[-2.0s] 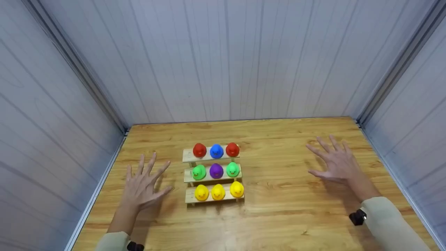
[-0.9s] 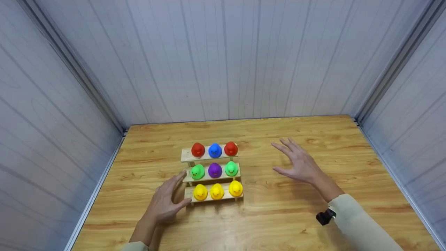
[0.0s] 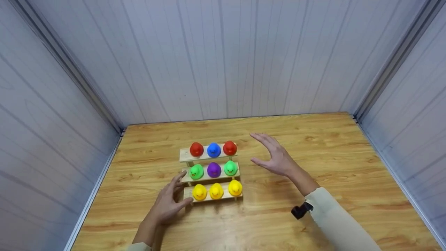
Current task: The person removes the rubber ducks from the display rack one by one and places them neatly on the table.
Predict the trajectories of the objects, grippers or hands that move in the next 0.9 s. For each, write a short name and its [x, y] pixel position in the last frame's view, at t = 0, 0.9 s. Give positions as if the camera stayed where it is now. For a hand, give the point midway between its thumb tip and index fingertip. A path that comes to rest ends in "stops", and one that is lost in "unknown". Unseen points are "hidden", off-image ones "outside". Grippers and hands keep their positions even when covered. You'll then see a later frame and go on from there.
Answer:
right hand: [249, 146] [230, 143]

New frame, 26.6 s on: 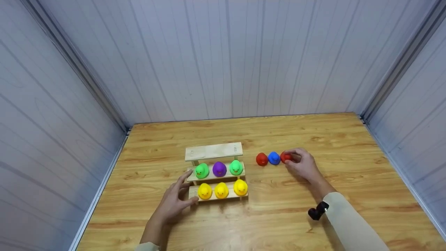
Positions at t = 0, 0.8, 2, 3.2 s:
right hand: [283, 156] [283, 155] [259, 161] [232, 167]

